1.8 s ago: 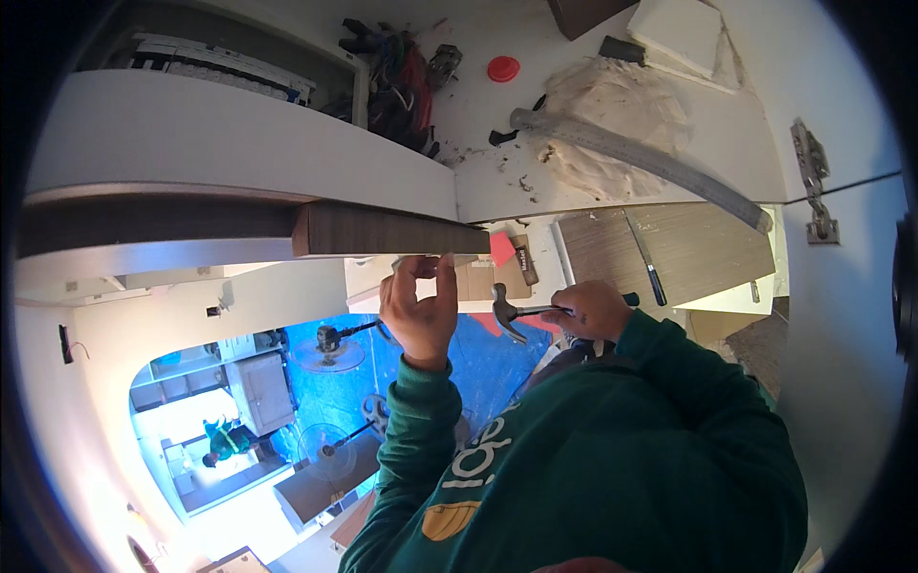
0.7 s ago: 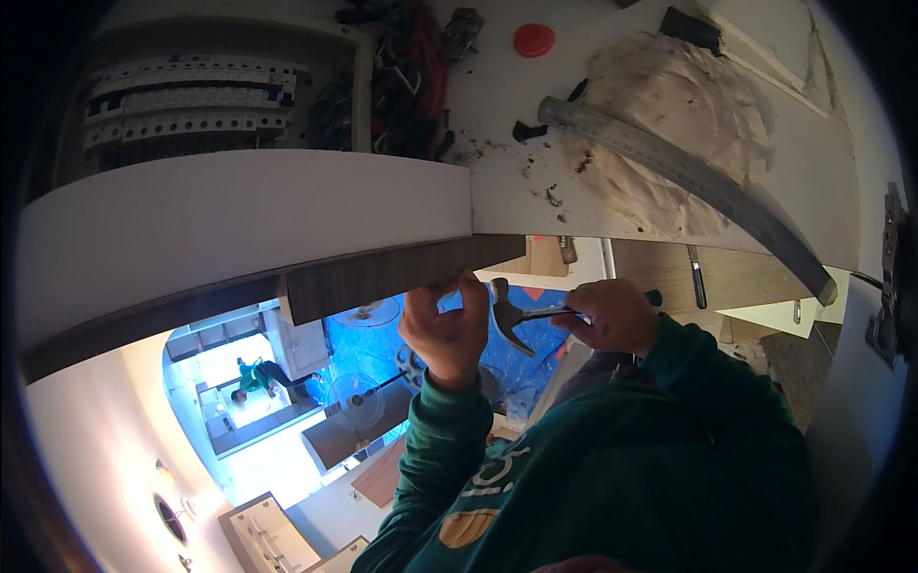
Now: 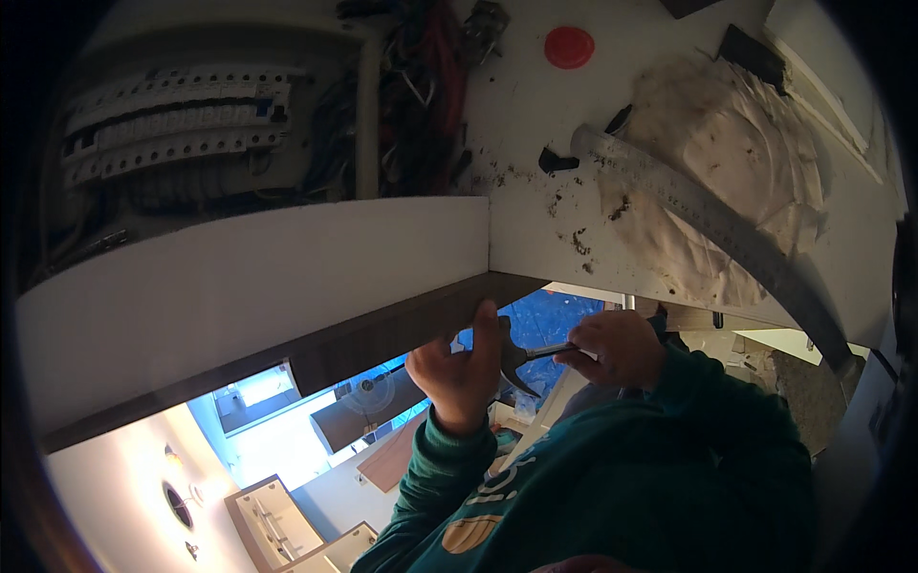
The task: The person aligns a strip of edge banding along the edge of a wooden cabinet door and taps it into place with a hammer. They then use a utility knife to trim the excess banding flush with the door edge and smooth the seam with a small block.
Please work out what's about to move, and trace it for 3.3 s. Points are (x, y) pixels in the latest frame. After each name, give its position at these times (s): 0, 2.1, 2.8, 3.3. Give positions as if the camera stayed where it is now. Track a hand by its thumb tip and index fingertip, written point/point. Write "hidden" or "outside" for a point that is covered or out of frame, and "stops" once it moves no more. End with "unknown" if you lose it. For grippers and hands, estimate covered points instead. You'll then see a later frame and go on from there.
claw hammer with teal grip: (564, 347) (694, 363) (799, 519) (674, 409)
short wood-grain board with a white face: (416, 324) (470, 396) (641, 86) (589, 215)
left hand: (485, 308)/(476, 303) (526, 406)/(505, 393) (653, 79)/(660, 100) (341, 498)/(310, 498)
right hand: (562, 362)/(581, 349) (670, 375)/(668, 364) (787, 533)/(767, 495) (677, 429)/(679, 409)

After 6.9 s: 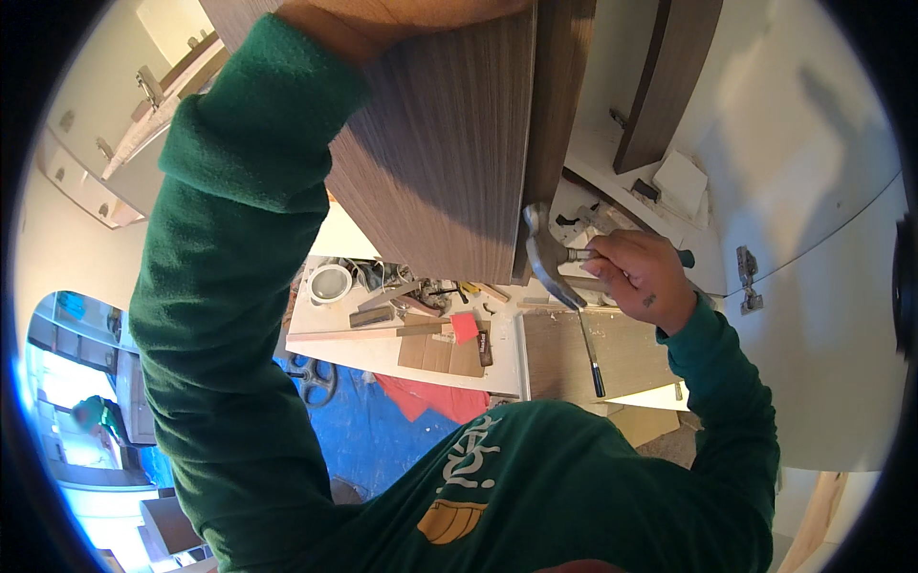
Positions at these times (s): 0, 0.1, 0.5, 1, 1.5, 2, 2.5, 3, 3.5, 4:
claw hammer with teal grip: (591, 255) (588, 249) (589, 225) (640, 150) (684, 135) (704, 135) (711, 166) (713, 173) (747, 180) hidden
right hand: (589, 260)/(596, 246) (587, 264)/(593, 249) (587, 242)/(594, 222) (635, 130)/(629, 120) (690, 127)/(657, 122) (718, 128)/(666, 125) (725, 155)/(686, 151) (727, 167)/(687, 156) (760, 170)/(712, 153) unknown

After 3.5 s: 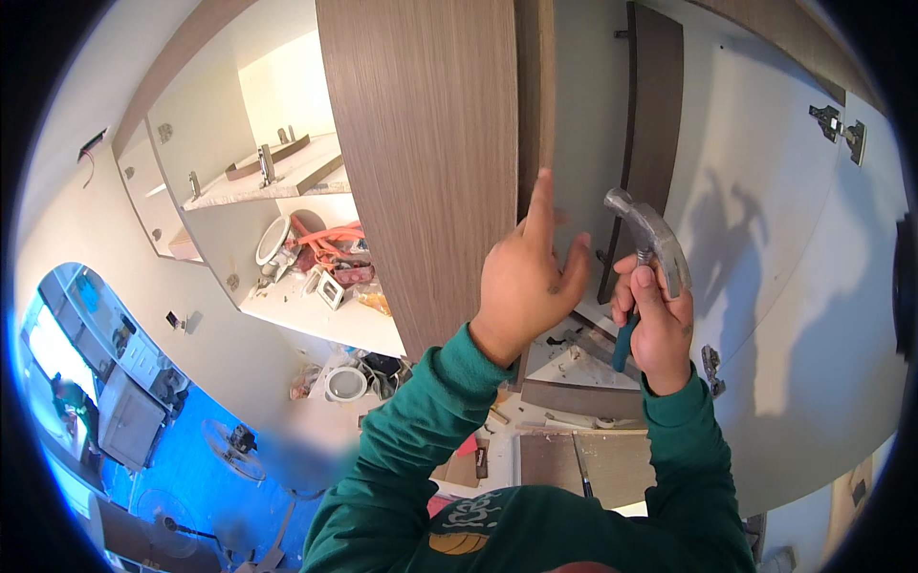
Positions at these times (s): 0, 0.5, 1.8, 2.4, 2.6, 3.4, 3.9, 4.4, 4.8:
claw hammer with teal grip: (641, 275) (642, 27) (568, 79) (601, 170) (580, 190) (527, 218) (516, 226) stops
left hand: (578, 244)/(535, 173) (557, 160)/(546, 87) (544, 91)/(558, 46) (596, 74)/(555, 79) (578, 118)/(551, 113) (476, 113)/(470, 88) (485, 96)/(477, 76) (517, 109)/(490, 90) (523, 114)/(468, 72)
right hand: (644, 265)/(620, 265) (625, 25)/(622, 24) (573, 98)/(552, 79) (607, 196)/(616, 229) (579, 218)/(596, 242) (553, 283)/(546, 266) (530, 305)/(525, 303) (516, 313)/(521, 316) (517, 311)/(518, 307)

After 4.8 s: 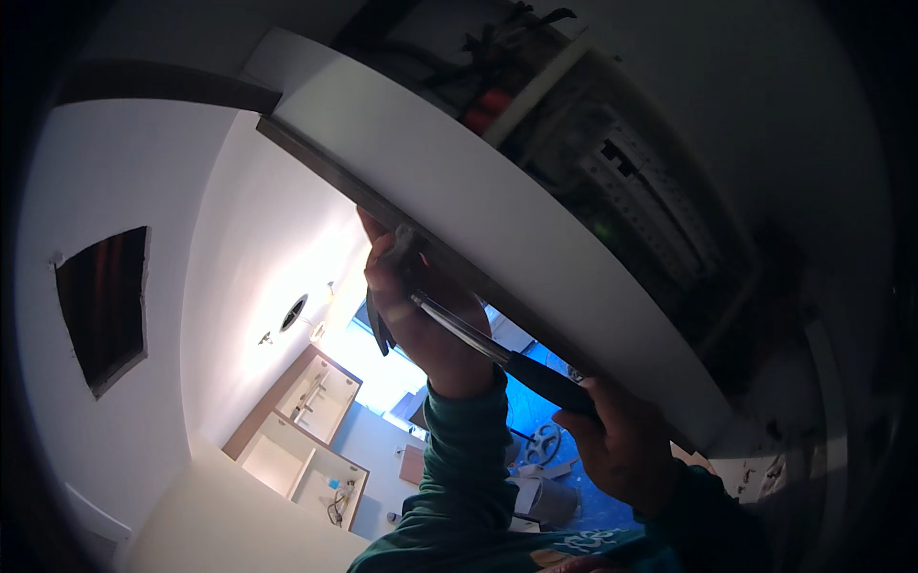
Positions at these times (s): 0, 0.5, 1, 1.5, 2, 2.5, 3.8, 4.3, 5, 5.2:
claw hammer with teal grip: (485, 344) (437, 312) (375, 258) (345, 232) (344, 242) (366, 257) (442, 305) (482, 333) (533, 376) (548, 386)
left hand: (363, 278)/(379, 203) (310, 223)/(324, 181) (261, 172)/(284, 142) (243, 154)/(263, 130) (242, 160)/(274, 129) (258, 175)/(289, 139) (308, 216)/(339, 166) (344, 248)/(373, 213) (434, 316)/(445, 283) (447, 325)/(469, 291)
right hand: (552, 418)/(578, 411) (585, 436)/(599, 387) (627, 375)/(649, 304) (616, 373)/(640, 306) stops

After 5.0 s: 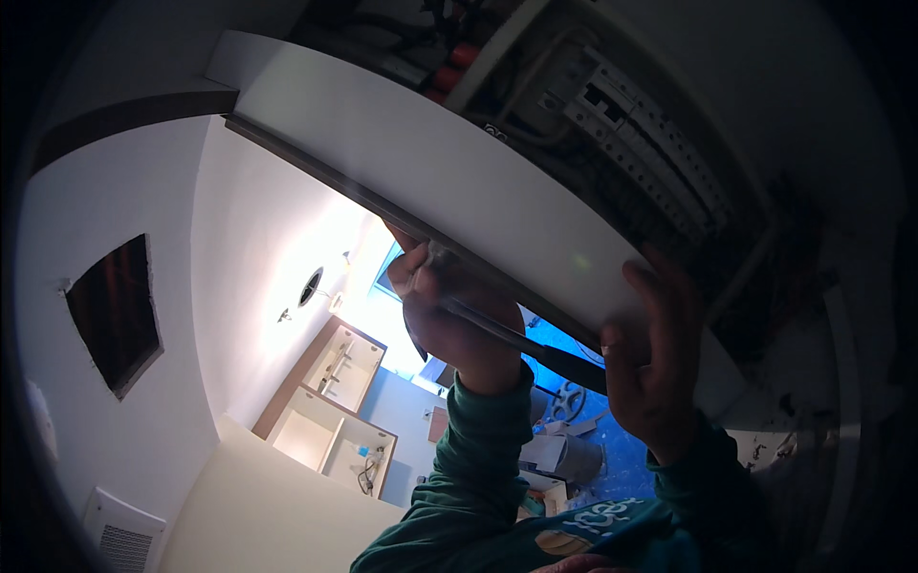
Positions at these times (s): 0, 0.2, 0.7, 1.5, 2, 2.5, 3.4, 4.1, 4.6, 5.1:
claw hammer with teal grip: (519, 341) (535, 351) (548, 357) (592, 390) (616, 396) (629, 401) (633, 420) (647, 426) (652, 436) (665, 441)
left hand: (412, 284)/(424, 248) (427, 291)/(446, 255) (451, 307)/(467, 277) (533, 357)/(526, 328) (564, 362)/(556, 335) (562, 358)/(557, 333) (574, 399)/(568, 381) (600, 398)/(598, 368) (617, 406)/(619, 392) (645, 419)/(634, 404)
right hand: (617, 333)/(630, 268) (615, 332)/(630, 270) (616, 330)/(626, 271) (646, 335)/(636, 270) (687, 337)/(663, 269) (642, 438)/(665, 409) (655, 441)/(677, 426) (662, 448)/(682, 433) (666, 458)/(682, 439) (672, 461)/(691, 442)

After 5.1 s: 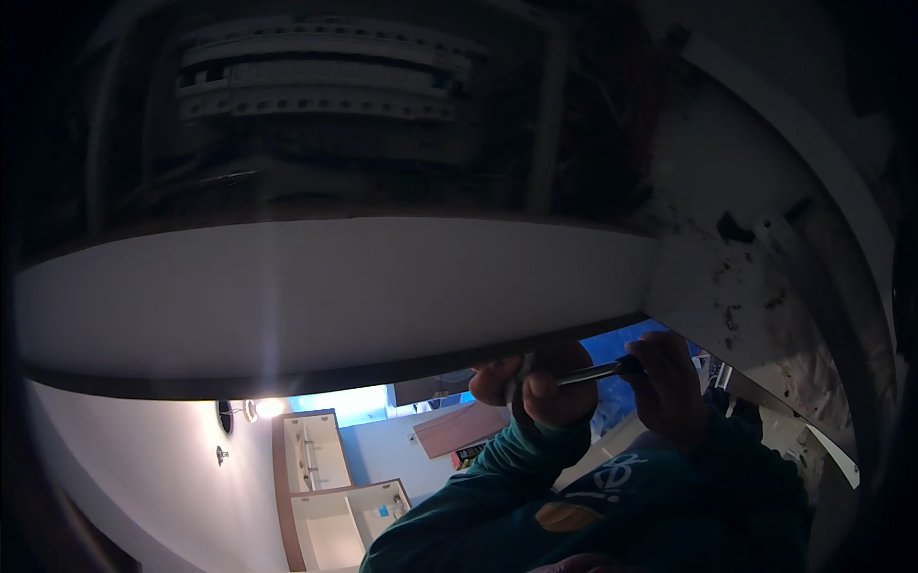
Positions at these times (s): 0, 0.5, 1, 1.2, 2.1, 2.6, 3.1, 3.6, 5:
claw hammer with teal grip: (591, 374) (611, 370) (626, 362) (635, 360) (646, 348) (627, 360) (682, 443) (860, 365) hidden
left hand: (531, 379)/(501, 369) (566, 384)/(534, 369) (603, 394)/(581, 342) (611, 386)/(589, 338) (629, 356)/(610, 329) (615, 350)/(591, 338) (629, 443)/(568, 450) (637, 394)/(601, 337) (633, 419)/(582, 323)
right hand: (626, 375)/(632, 345) (634, 375)/(639, 346) (647, 369)/(650, 343) (653, 368)/(654, 341) (665, 353)/(663, 331) (650, 353)/(651, 326) (690, 425)/(702, 395) (817, 436)/(811, 364) (889, 361)/(859, 307)

